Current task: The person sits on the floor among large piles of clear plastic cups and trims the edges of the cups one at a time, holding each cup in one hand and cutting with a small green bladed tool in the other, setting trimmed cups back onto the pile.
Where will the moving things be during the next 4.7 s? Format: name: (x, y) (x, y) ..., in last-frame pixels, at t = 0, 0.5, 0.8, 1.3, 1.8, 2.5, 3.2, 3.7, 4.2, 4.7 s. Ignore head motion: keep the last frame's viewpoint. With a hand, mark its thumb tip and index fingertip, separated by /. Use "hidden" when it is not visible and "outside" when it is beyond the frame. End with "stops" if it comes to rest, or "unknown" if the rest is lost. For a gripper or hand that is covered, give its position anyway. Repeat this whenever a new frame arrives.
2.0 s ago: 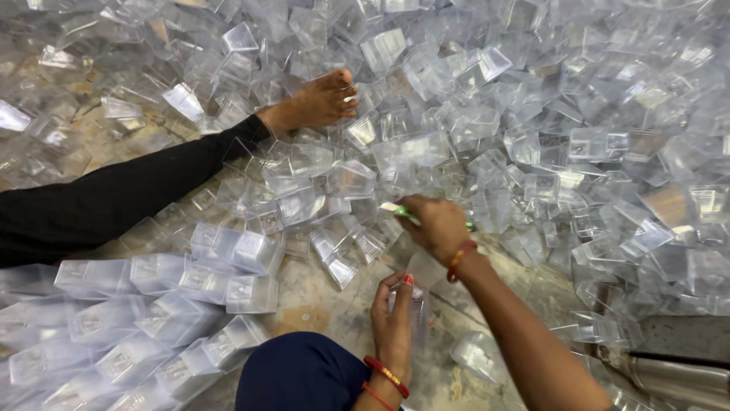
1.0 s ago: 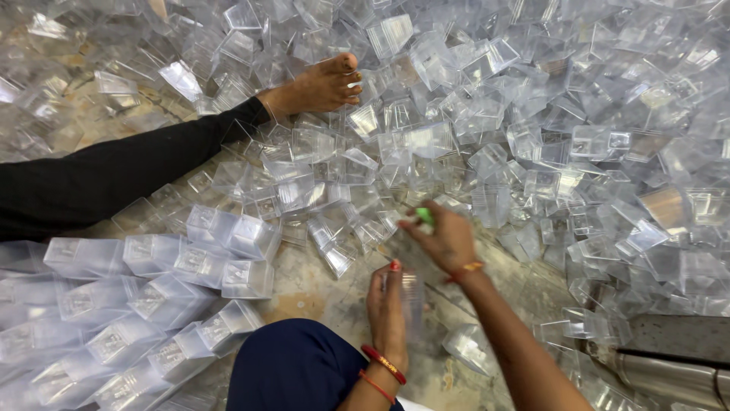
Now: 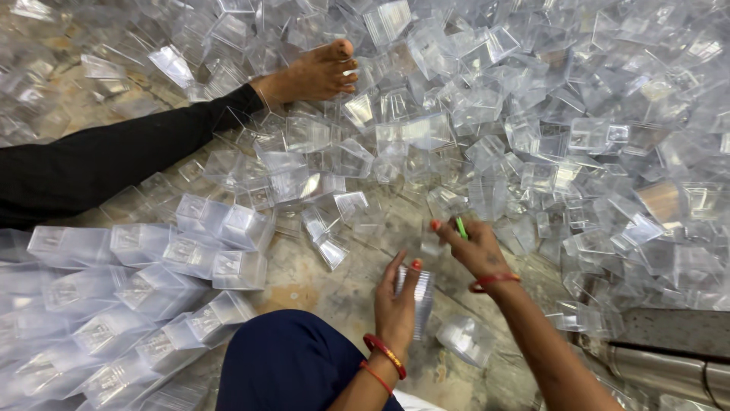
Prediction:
green utility knife: (461, 228) (406, 227) (455, 238) (373, 216) (453, 248) (443, 232) (405, 213) (471, 236) (392, 171) (510, 301)
stack of nested clear cups: (417, 303) (402, 301) (422, 303) (416, 302) (427, 301) (393, 287) (399, 287) (437, 293) (415, 290) (415, 297)
clear plastic cup: hidden (381, 230) (421, 251) hidden hidden hidden hidden hidden hidden hidden
clear plastic cup: (350, 204) (350, 204) (350, 204) (386, 229) (420, 251) hidden hidden hidden hidden hidden
clear plastic cup: (332, 252) (332, 252) (332, 252) (332, 252) (332, 252) (409, 226) hidden hidden hidden hidden
left hand: (416, 267)/(407, 253) (389, 271)/(393, 267) (415, 268)/(399, 252) (398, 269)/(399, 258) (427, 269)/(402, 244) (382, 258)/(374, 241) (381, 261)/(371, 245) (440, 273)/(424, 243) (406, 264)/(395, 245) (414, 269)/(405, 249)
right hand: (433, 231)/(438, 246) (388, 231)/(392, 235) (437, 248)/(432, 247) (366, 227)/(357, 198) (433, 253)/(449, 268) (417, 224)/(414, 228) (391, 220)/(402, 211) (447, 235)/(458, 257) (372, 186)/(379, 144) (508, 247)/(490, 249)

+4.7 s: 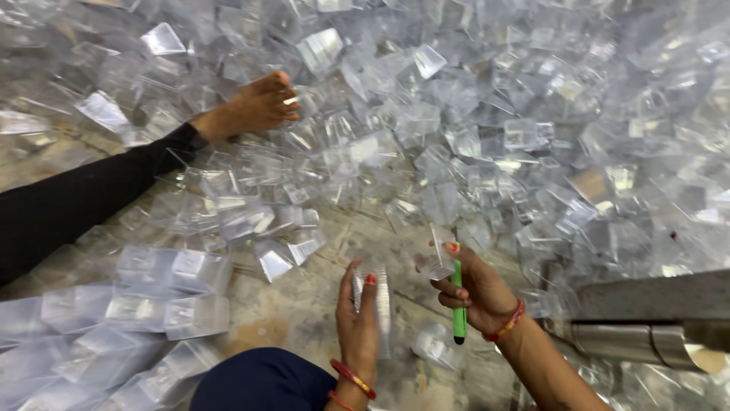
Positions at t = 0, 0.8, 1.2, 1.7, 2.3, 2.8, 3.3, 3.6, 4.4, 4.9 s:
green utility knife: (459, 297) (483, 314) (472, 320) (461, 322) (437, 218) (455, 278) (468, 272) (468, 291) outside outside
stack of nested clear cups: (375, 308) (424, 336) (425, 334) (421, 328) (386, 304) (408, 317) (389, 322) (390, 328) (384, 390) outside
clear plastic cup: (437, 253) (454, 289) (440, 296) hidden hidden hidden hidden hidden hidden hidden
clear plastic cup: hidden hidden hidden hidden (410, 217) (418, 289) hidden hidden hidden hidden
left hand: (370, 281)/(361, 263) (438, 333)/(427, 289) (439, 334)/(425, 287) (432, 330)/(417, 282) (390, 294)/(371, 261) (415, 310)/(401, 271) (366, 287)/(392, 291) (366, 293)/(390, 273) (359, 369)/(361, 323) outside/(382, 339)
right hand: (450, 247)/(435, 251) (463, 294)/(468, 277) (448, 303)/(454, 285) (444, 317)/(438, 320) (412, 214)/(412, 215) (429, 283)/(423, 287) (458, 277)/(459, 255) (467, 303)/(456, 269) outside/(429, 380) outside/(425, 401)

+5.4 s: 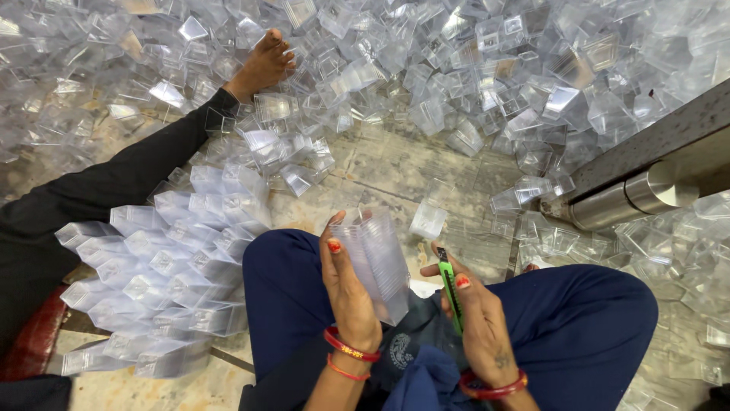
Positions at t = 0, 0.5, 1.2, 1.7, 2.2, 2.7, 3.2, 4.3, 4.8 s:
green utility knife: (451, 291) (410, 301) (431, 272) (415, 323) (432, 289) (428, 309) (422, 317) (429, 277) (451, 303)
left hand: (331, 241)/(346, 213) (343, 246)/(357, 216) (334, 240)/(349, 214) (325, 236)/(341, 210) (318, 238)/(339, 209) (316, 237)/(334, 209) (321, 238)/(338, 211) (317, 237)/(338, 209) (334, 235)/(342, 211)
right hand: (462, 277)/(440, 249) (416, 317)/(413, 289) (435, 290)/(435, 267) (405, 330)/(406, 304) (436, 303)/(437, 280) (423, 315)/(424, 290) (413, 323)/(413, 296) (432, 294)/(434, 273) (415, 301)/(415, 261)

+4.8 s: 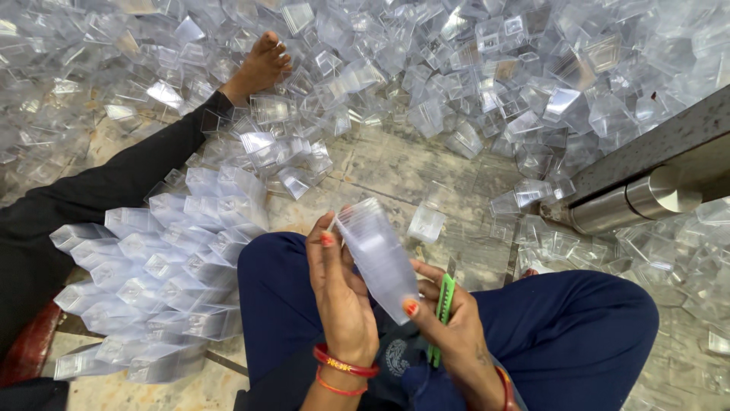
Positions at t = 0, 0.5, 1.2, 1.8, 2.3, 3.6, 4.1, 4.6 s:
green utility knife: (444, 306) (439, 276) (443, 292) (443, 285) (451, 293) (480, 262) (472, 277) (476, 275)
stack of nested clear cups: (378, 259) (371, 261) (382, 262) (392, 265) (370, 262) (410, 291) (409, 297) (408, 282)
left hand: (325, 238)/(333, 214) (320, 235)/(343, 199) (331, 239)/(351, 202) (350, 243)/(367, 206) (310, 225)/(333, 194) (387, 279)/(421, 254) (389, 292)/(420, 261) (395, 289)/(409, 241)
right hand: (407, 304)/(408, 263) (447, 292)/(432, 256) (387, 317)/(421, 252) (393, 319)/(432, 256) (406, 333)/(430, 276) (464, 308)/(468, 272) (451, 322)/(459, 275) (453, 286)/(469, 276)

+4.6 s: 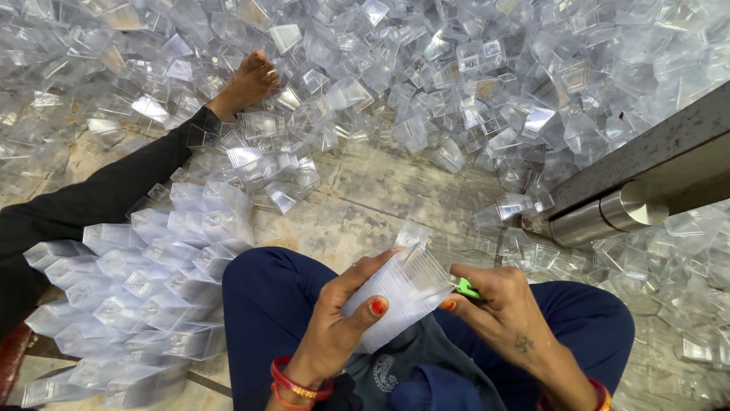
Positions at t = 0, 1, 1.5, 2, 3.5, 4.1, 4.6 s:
green utility knife: (465, 289) (462, 292) (470, 283) (511, 238) (447, 290) (454, 305) (490, 265)
stack of nested clear cups: (398, 297) (402, 290) (386, 286) (375, 289) (390, 319) (390, 319) (337, 310)
left hand: (386, 304)/(398, 256) (420, 322)/(392, 259) (397, 301)/(371, 244) (342, 260)/(385, 260) (367, 278)/(413, 264) (371, 282)/(409, 264) (297, 283)/(330, 269)
right hand: (443, 300)/(458, 290) (433, 314)/(434, 278) (498, 290)/(471, 307) (488, 224)/(502, 217) (427, 335)/(436, 294) (429, 329)/(445, 313) (521, 245)/(471, 268)

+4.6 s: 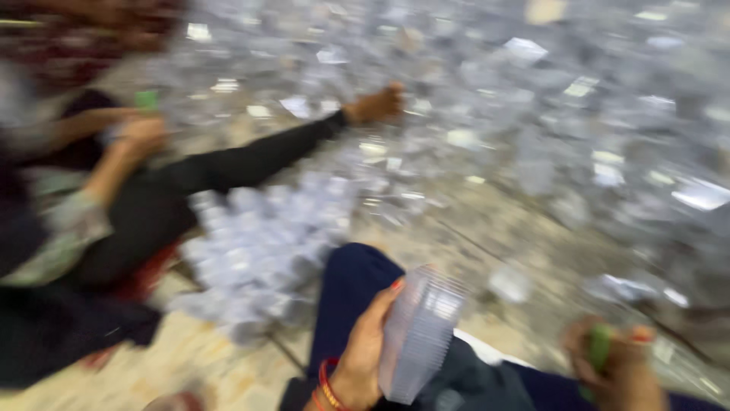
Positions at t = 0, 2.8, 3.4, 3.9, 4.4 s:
green utility knife: (598, 346) (573, 263) (539, 243) (549, 212) (609, 281)
clear plastic cup: hidden (527, 261) (512, 239) (499, 225) (507, 239)
left hand: (390, 294)/(422, 290) (365, 308)/(353, 281) (511, 238)/(515, 225) (488, 203)/(500, 210) (514, 226)/(528, 224)
right hand: (649, 336)/(571, 341) (557, 260)/(552, 253) (526, 235)/(513, 237) (540, 214)/(546, 202) (597, 257)/(582, 252)

